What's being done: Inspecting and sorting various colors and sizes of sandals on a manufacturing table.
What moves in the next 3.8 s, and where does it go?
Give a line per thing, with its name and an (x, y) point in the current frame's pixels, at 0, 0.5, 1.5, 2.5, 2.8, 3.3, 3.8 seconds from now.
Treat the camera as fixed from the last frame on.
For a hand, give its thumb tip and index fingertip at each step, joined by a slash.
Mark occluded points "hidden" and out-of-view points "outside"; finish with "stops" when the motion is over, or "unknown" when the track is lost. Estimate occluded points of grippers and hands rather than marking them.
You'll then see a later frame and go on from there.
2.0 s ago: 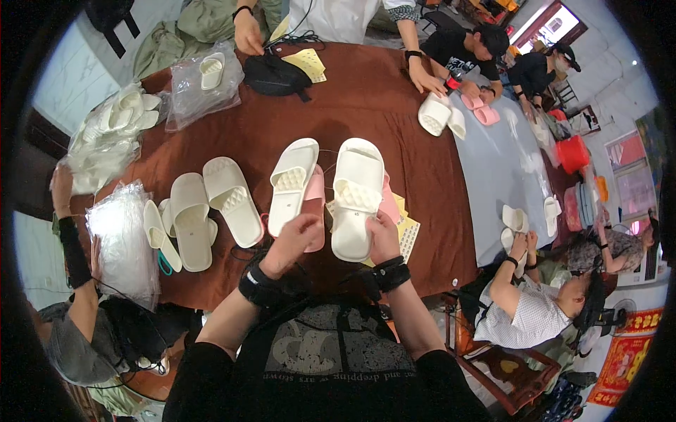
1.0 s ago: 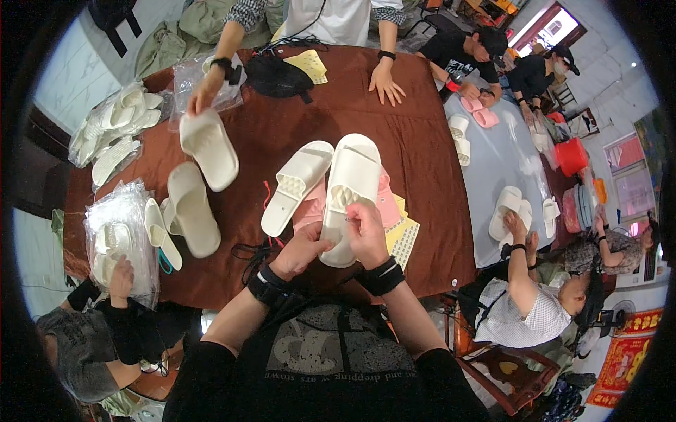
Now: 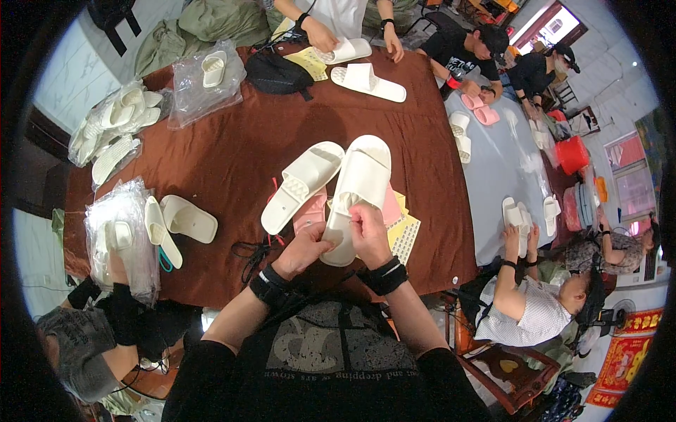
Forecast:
white slide sandal: (302, 187) (302, 187) (302, 187) (302, 187) (302, 187) (396, 163) (491, 159)
white slide sandal: (357, 196) (358, 197) (349, 194) (360, 199) (378, 200) (470, 157) (489, 183)
left hand: (336, 243)/(341, 233) (336, 243)/(342, 233) (335, 239)/(342, 227) (339, 238)/(346, 231) (298, 209)/(300, 208) (241, 210)/(242, 209) (205, 220)/(197, 225)
right hand: (356, 222)/(354, 211) (358, 227)/(355, 217) (356, 228)/(359, 221) (361, 235)/(357, 222) (378, 235)/(375, 220) (473, 190)/(465, 174) (447, 200)/(442, 193)

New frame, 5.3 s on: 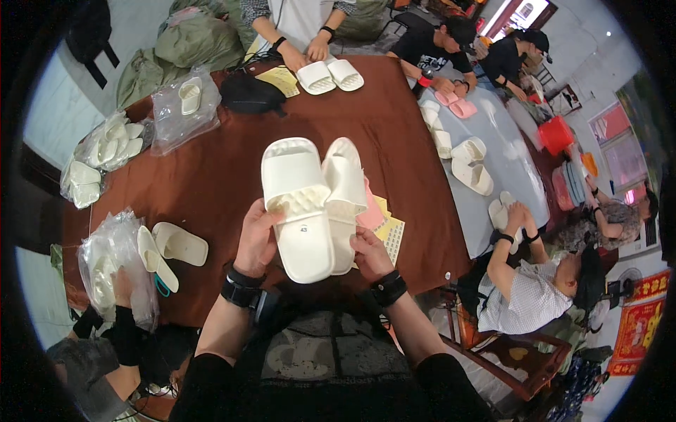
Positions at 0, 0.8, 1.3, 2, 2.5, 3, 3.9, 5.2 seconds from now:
left hand: (281, 210)/(285, 195) (292, 240)/(297, 223) (293, 243)/(298, 229) stops
right hand: (352, 237)/(347, 228) (353, 236)/(353, 222) (388, 256)/(390, 247) (380, 264)/(379, 254) (381, 266)/(378, 254) (380, 262)/(377, 256) (381, 264)/(380, 254) (344, 226)/(344, 224)

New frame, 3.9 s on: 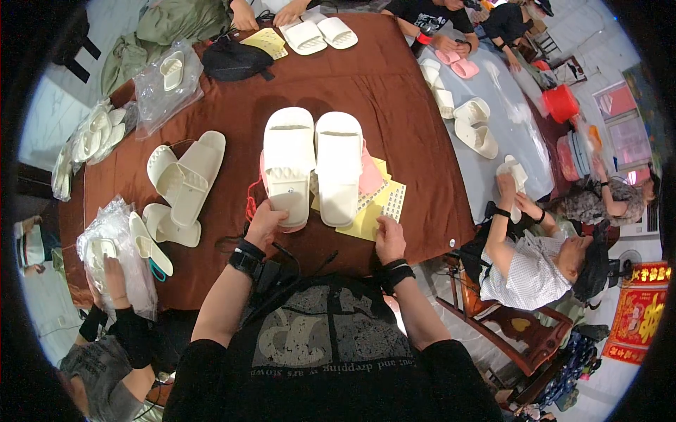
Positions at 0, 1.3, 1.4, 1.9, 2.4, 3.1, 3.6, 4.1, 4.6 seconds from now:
white slide sandal: (288, 167) (294, 167) (292, 168) (294, 168) (294, 168) (291, 168) (303, 151) (313, 156) (329, 150)
white slide sandal: (339, 168) (341, 166) (340, 165) (342, 167) (342, 168) (339, 173) (352, 167) (359, 174) (370, 175)
left hand: (287, 213)/(292, 198) (289, 213)/(292, 200) (289, 213)/(291, 200) (289, 214)/(292, 199) (291, 212)/(291, 198) (289, 212)/(291, 199) (289, 195)/(296, 182) (301, 198)/(308, 181) (322, 191)/(321, 175)
right hand: (381, 230)/(380, 220) (340, 192)/(341, 190) (345, 192)/(348, 187) (348, 196)/(360, 190) (344, 195)/(359, 185) (344, 203)/(341, 197) (357, 197)/(343, 183) (366, 201)/(353, 185) (378, 199)/(364, 174)

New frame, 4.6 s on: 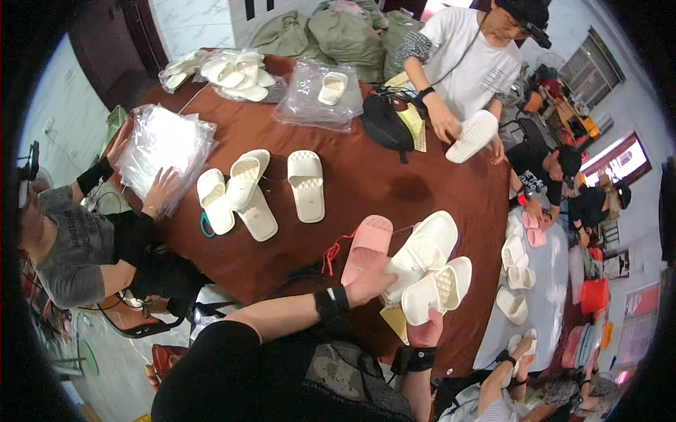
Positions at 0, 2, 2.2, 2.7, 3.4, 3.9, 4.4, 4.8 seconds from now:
white slide sandal, size 40: (246, 178) (345, 180) (409, 208) (430, 249) (397, 260) (409, 255) stops
white slide sandal, size 40: (306, 186) (374, 173) (454, 202) (432, 282) (416, 281) (410, 277) (421, 270) (421, 270)
left hand: (396, 279)/(401, 267) (314, 222)/(321, 201) (346, 257)/(357, 228) (377, 281)/(388, 264) (363, 280)/(360, 275) (383, 300)/(388, 296) (386, 300)/(393, 289) (386, 297)/(394, 286)
right hand: (434, 310)/(432, 286) (431, 307)/(430, 302) (419, 300)/(435, 283) (431, 297)/(430, 288) (413, 295)/(415, 285) (408, 293)/(407, 284) (402, 300)/(410, 292) (402, 298)/(409, 292)

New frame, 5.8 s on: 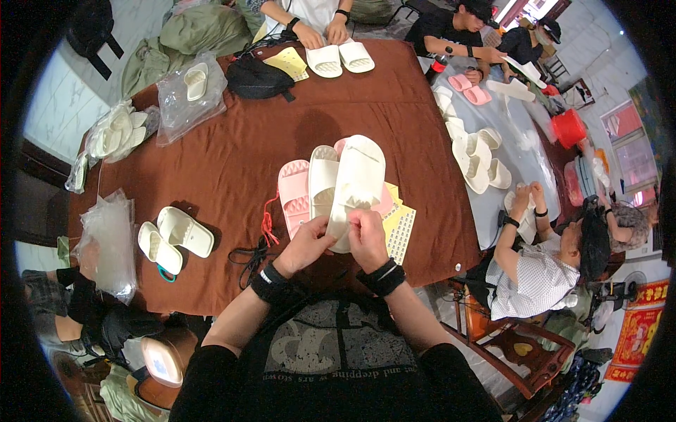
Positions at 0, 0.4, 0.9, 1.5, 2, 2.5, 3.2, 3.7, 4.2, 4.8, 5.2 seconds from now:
white slide sandal, size 40: (356, 191) (352, 188) (353, 190) (356, 190) (359, 189) (381, 182) (448, 110) hidden hidden hidden hidden
small white slide sandal: (159, 247) (159, 247) (159, 247) (159, 247) (159, 247) (159, 247) (159, 247) (159, 247) (167, 250) (270, 164) (318, 182)
small white slide sandal: (186, 231) (186, 231) (186, 231) (186, 231) (186, 231) (186, 231) (186, 231) (189, 231) (192, 215) (310, 187) (373, 186)
left hand: (337, 237)/(341, 224) (333, 233)/(337, 220) (333, 234)/(340, 222) (338, 234)/(343, 222) (328, 228)/(332, 221) (268, 225)/(272, 222) (181, 246)/(177, 248) (174, 235)/(172, 238) (170, 219)/(174, 214) (275, 173)/(284, 161) (317, 201)/(314, 190)
right hand: (354, 225)/(354, 217) (361, 228)/(362, 219) (360, 219)/(363, 212) (361, 220)/(357, 216) (360, 223)/(354, 213) (401, 204)/(394, 196) (506, 146)/(492, 134) (418, 202)/(412, 197) (409, 212)/(404, 206) (320, 240)/(321, 201) (377, 214)/(375, 200)

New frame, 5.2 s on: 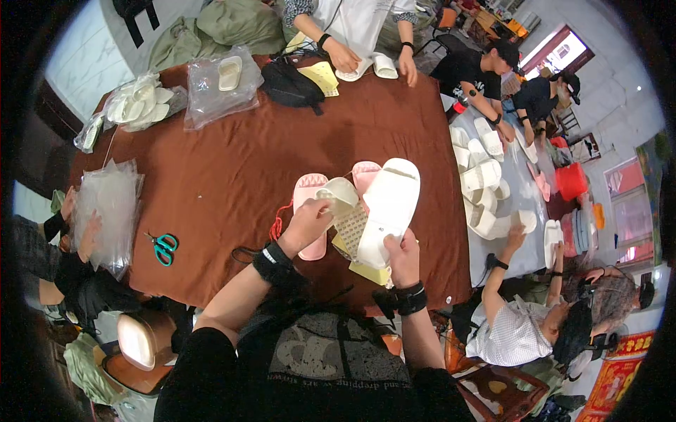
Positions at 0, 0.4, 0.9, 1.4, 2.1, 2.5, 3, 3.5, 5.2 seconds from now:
small white slide sandal: (337, 198) (318, 201) (318, 207) (320, 212) (320, 212) (320, 213) stops
small white slide sandal: (389, 212) (379, 216) (358, 216) (363, 220) stops
left hand: (332, 216)/(329, 206) (309, 221)/(297, 205) (316, 231)/(319, 220) (315, 242)/(317, 229) (314, 242)/(317, 229) (313, 243)/(316, 230) (316, 243)/(319, 231) stops
right hand: (388, 238)/(387, 225) (383, 235)/(382, 222) (376, 241)/(380, 227) (397, 273)/(399, 266) (388, 274)/(389, 262) (389, 274)/(387, 262) (390, 272)/(389, 264) (393, 272)/(395, 261) (330, 238)/(322, 231)

